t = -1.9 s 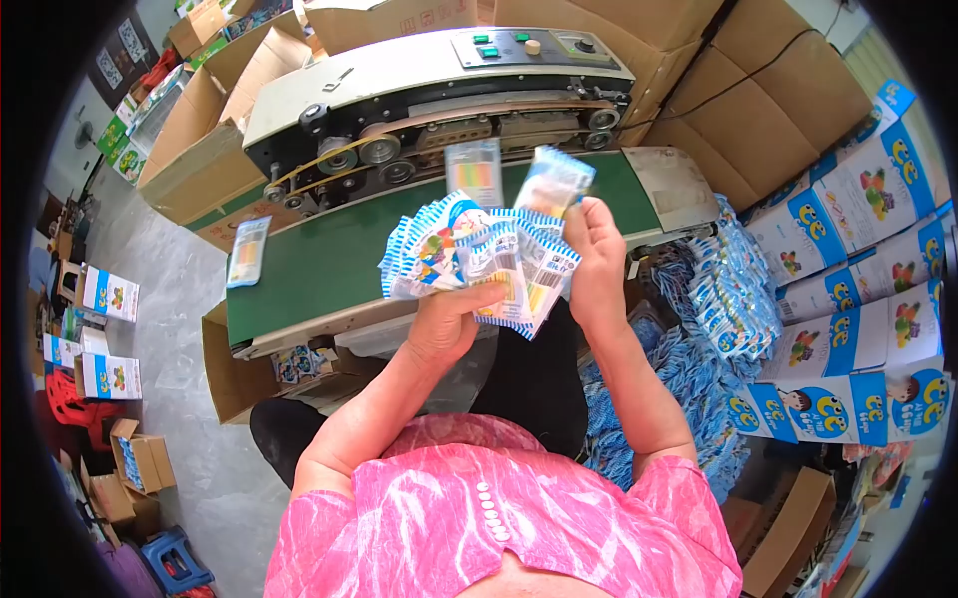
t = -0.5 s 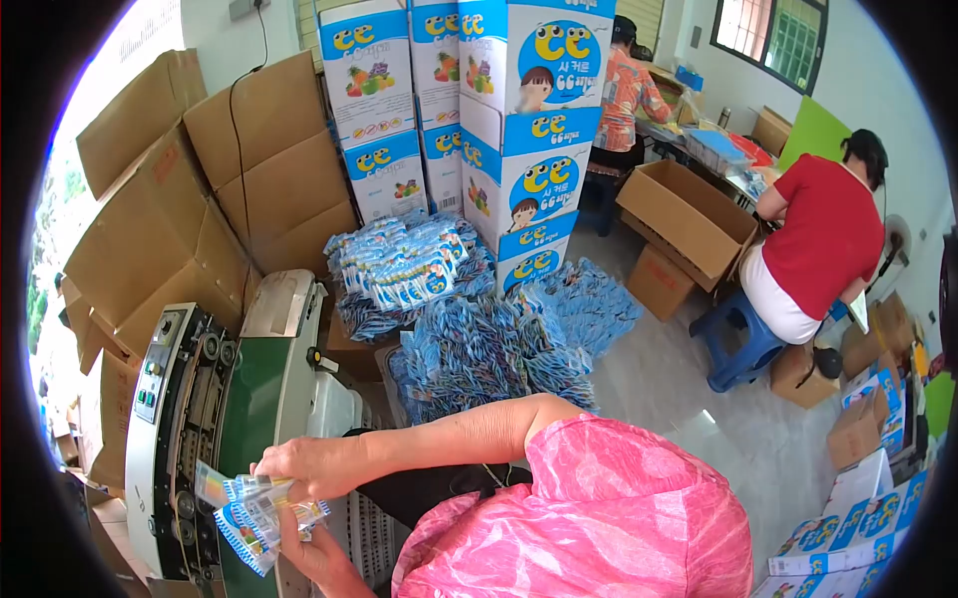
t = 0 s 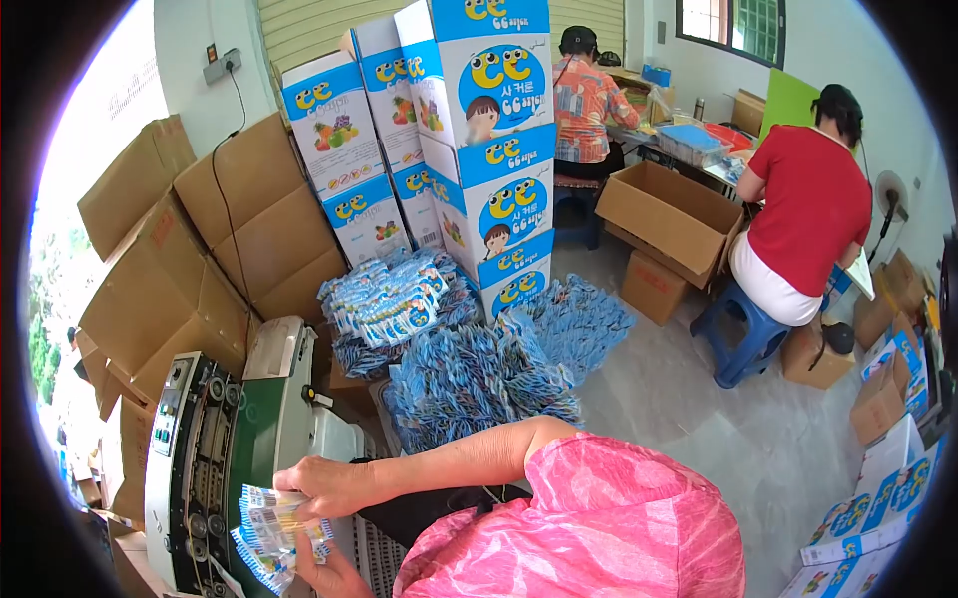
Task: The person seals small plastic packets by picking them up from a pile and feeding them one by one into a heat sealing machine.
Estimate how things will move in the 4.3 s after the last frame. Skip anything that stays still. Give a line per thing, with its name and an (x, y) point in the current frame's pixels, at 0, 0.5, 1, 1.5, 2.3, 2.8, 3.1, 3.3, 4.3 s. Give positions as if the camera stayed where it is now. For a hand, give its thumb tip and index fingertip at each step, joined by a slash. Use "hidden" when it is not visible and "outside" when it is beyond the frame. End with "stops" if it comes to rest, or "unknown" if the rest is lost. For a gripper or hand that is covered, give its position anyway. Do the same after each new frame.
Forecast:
bunch of blue-and-white packets: (278, 535) (286, 518) (288, 537) (294, 543) (290, 526) (270, 529) (255, 536) (240, 537) (236, 524)
clear packet with yellow contents: hidden hidden hidden (276, 467) (257, 475) (239, 379) (231, 423) stops
clear packet with multicolored sticks: hidden hidden hidden hidden hidden (264, 511) (247, 521) (223, 518) (209, 438)
left hand: (317, 536)/(289, 522) (325, 529)/(298, 512) (327, 543)/(301, 520) (333, 552)/(309, 530) (323, 525)/(299, 507) (286, 525)/(273, 511) (288, 531)/(264, 522) (254, 521)/(239, 516) (247, 509)/(239, 501)
right hand: (308, 521)/(295, 500) (313, 511)/(305, 492) (311, 523)/(302, 504) (291, 482)/(290, 475) (281, 465)/(281, 469) (244, 375)/(250, 379) (237, 411)/(242, 405) (247, 498)/(250, 494) (233, 421)/(235, 412)

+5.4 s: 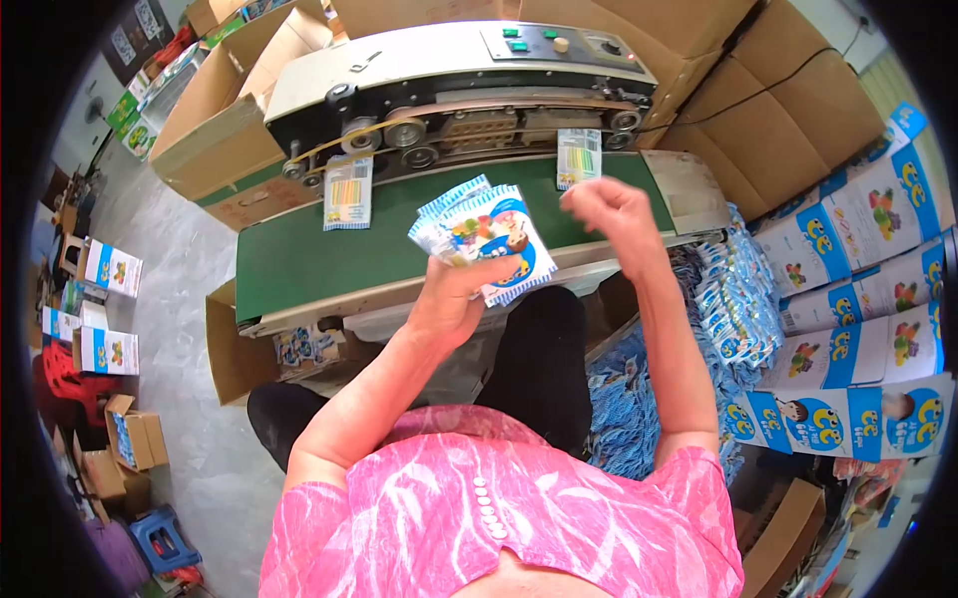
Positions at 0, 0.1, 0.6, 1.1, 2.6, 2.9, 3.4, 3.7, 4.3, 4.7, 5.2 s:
bunch of blue-and-white packets: (479, 236) (475, 241) (477, 241) (512, 251) (465, 226) (496, 232) (476, 226) (473, 221) (497, 228) stops
blue cartoon-printed packet: (506, 244) (505, 248) (557, 228) (652, 159) (312, 214) (312, 214) hidden hidden hidden hidden hidden
blue cartoon-printed packet: hidden hidden hidden hidden (536, 218) (658, 171) (570, 160) (570, 160) (570, 160) (570, 160) hidden
blue cartoon-printed packet: hidden hidden hidden hidden hidden (519, 252) (499, 240) (540, 229) (612, 160) (528, 157) (528, 157)
clear packet with yellow contents: hidden hidden hidden hidden hidden hidden hidden hidden (522, 234) (528, 225) (552, 216)
left hand: (517, 262)/(506, 219) (518, 265)/(509, 220) (527, 259)/(515, 224) (539, 271)/(533, 234) (506, 237)/(498, 215) (521, 241)/(514, 222) (508, 237)/(498, 214) (516, 236)/(511, 214) (520, 244)/(514, 215) stops
right hand: (577, 198)/(579, 197) (545, 232)/(546, 229) (574, 236)/(572, 227) (648, 161)/(644, 163) (550, 235)/(550, 234) (660, 177)/(656, 180) (537, 237)/(543, 229) (555, 245)/(556, 239) (625, 163)/(630, 165) (547, 237)/(534, 232) (585, 231)/(577, 232)

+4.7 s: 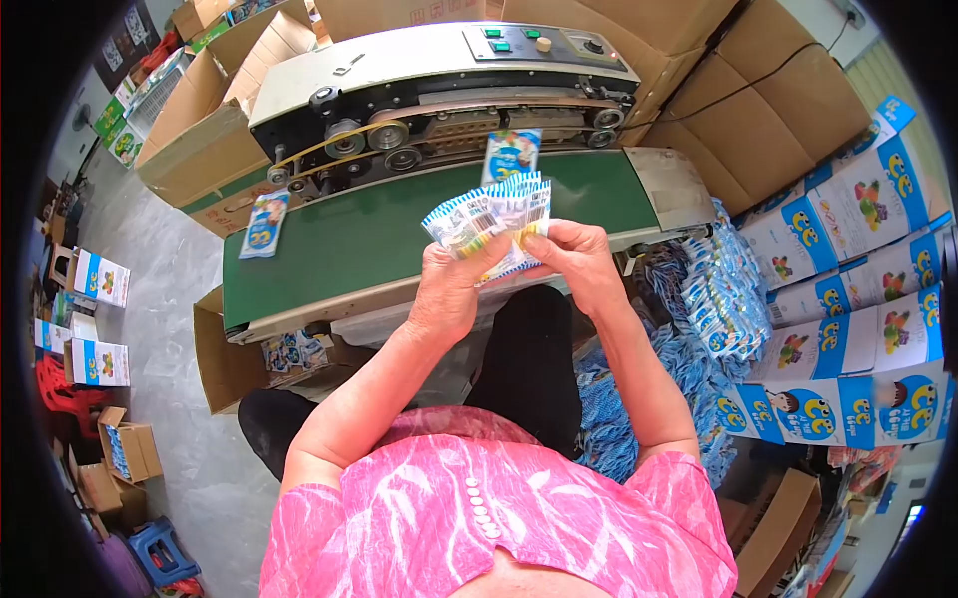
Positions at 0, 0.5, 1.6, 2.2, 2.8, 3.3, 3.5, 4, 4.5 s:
bunch of blue-and-white packets: (482, 224) (477, 224) (477, 234) (467, 237) hidden hidden hidden hidden hidden
clear packet with yellow contents: (512, 224) (535, 215) (508, 159) (508, 159) (508, 159) hidden hidden hidden hidden
clear packet with multicolored sticks: hidden hidden (602, 180) (567, 159) (567, 159) (344, 216) (356, 238) (417, 271) (398, 270)
blue-edged packet with colored sticks: hidden hidden hidden hidden (629, 184) (601, 151) (560, 154) (441, 198) (358, 239)
left hand: (503, 236)/(502, 215) (507, 236)/(503, 212) (507, 229)/(509, 217) (482, 223)/(495, 218) (414, 193)/(379, 174) (354, 224)/(335, 206) (365, 256)/(353, 235) (406, 286)/(403, 255) (384, 278)/(381, 259)
right hand: (531, 236)/(518, 231) (569, 229)/(561, 230) (609, 193)/(598, 187) (586, 166)/(593, 156) (637, 198)/(630, 194) (603, 151)/(601, 153) (560, 155)/(561, 158) (477, 229)/(487, 226) (419, 263)/(420, 240)

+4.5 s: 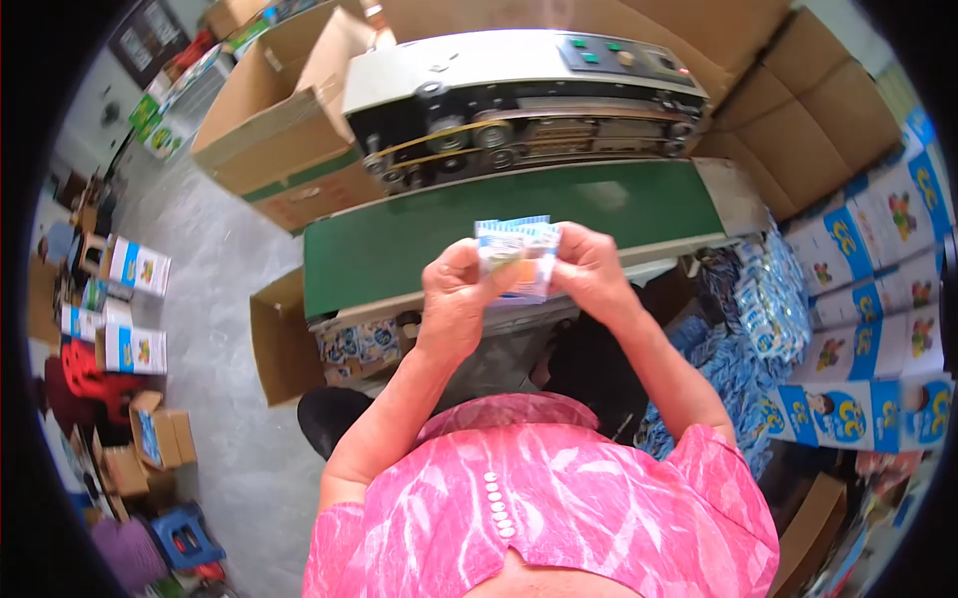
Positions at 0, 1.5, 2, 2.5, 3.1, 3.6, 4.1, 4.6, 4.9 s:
clear packet with multicolored sticks: (515, 263) (711, 180) (656, 165) (656, 165) (656, 165) (656, 165) hidden hidden hidden
blue-edged packet with colored sticks: (516, 230) (569, 228) (569, 228) (569, 228) hidden hidden hidden hidden hidden
bunch of blue-and-white packets: hidden hidden hidden hidden hidden (715, 347) (666, 287) (620, 230) (600, 234)
clear packet with multicolored sticks: hidden hidden hidden hidden hidden hidden (704, 309) (707, 220) (709, 170)
left hand: (515, 270)/(511, 251) (623, 270)/(616, 239) (611, 298)/(611, 276) (635, 332)/(638, 314) (631, 335)/(633, 321) (694, 364)/(701, 326) (692, 314)/(687, 288) (650, 248)/(636, 225) (631, 252)/(618, 228)
right hand: (539, 257)/(537, 236) (708, 195)/(701, 192) (705, 194)/(703, 198) (714, 350)/(696, 339) (694, 359)/(681, 355) (725, 346)/(716, 334) (691, 321)/(696, 302) (703, 233)/(696, 229) (708, 175)/(703, 177)

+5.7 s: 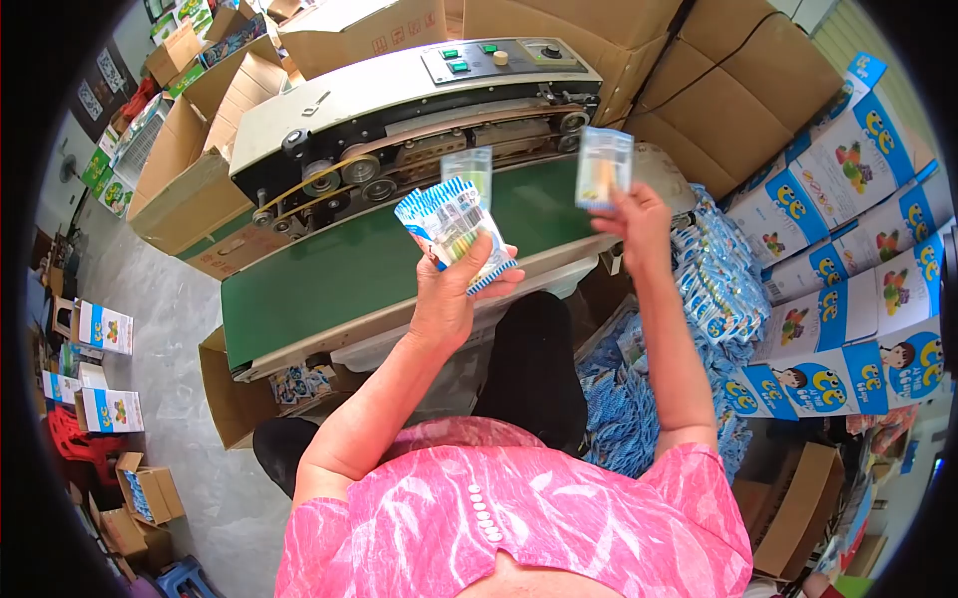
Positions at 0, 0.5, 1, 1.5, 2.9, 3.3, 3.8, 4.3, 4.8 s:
clear packet with orange sticks: (603, 167) (550, 166) (450, 172) (450, 172) hidden hidden hidden hidden hidden
clear packet with yellow-green sticks: hidden (475, 248) (589, 179) (555, 165) (555, 165) hidden hidden hidden hidden
clear packet with red-orange contents: hidden hidden hidden (475, 241) (454, 186) (454, 186) (454, 186) hidden hidden
clear packet with orange sticks: hidden hidden hidden hidden (612, 169) (558, 165) (447, 191) (447, 191) hidden
clear blue-edged packet: hidden hidden hidden hidden hidden (473, 250) (610, 178) (551, 165) (477, 224)
left hand: (488, 240)/(490, 231) (488, 251)/(481, 233) (489, 240)/(481, 224) (487, 250)/(482, 231) (494, 254)/(499, 256) (508, 278)/(509, 274) (532, 303)/(534, 280) (520, 332)/(524, 309) (536, 403)/(542, 386)
right hand: (609, 191)/(604, 188) (565, 189)/(568, 185) (595, 206)/(591, 203) (575, 182)/(576, 177) (612, 176)/(606, 180) (573, 174)/(576, 175) (602, 179)/(596, 175) (559, 164)/(564, 165) (599, 380)/(611, 374)

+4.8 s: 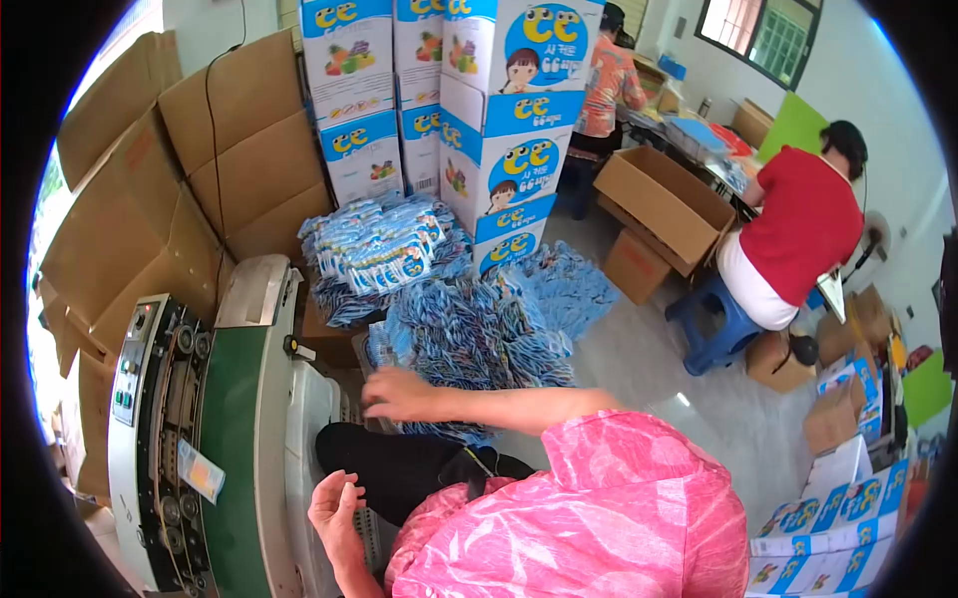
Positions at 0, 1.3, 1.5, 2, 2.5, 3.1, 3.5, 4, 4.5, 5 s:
bunch of blue-and-white packets: hidden hidden hidden hidden (393, 348) (397, 350) (375, 338) (343, 377) (246, 485) (233, 526)
left hand: (351, 487)/(344, 475) (371, 541)/(356, 533) (370, 515)/(363, 510) (354, 315)/(283, 291) (283, 409)/(248, 388) (350, 472)/(336, 459) (365, 431)/(349, 418) (354, 378)/(340, 365) (253, 483)/(235, 472) (240, 529)/(224, 523)
right hand: (373, 417)/(375, 404) (488, 436)/(468, 407) (490, 440)/(465, 407) (420, 312)/(443, 330) (383, 332)/(366, 345) (389, 345)/(383, 359) (366, 320)/(360, 328) (323, 362)/(312, 366) (262, 449)/(245, 437) (254, 495)/(238, 485)

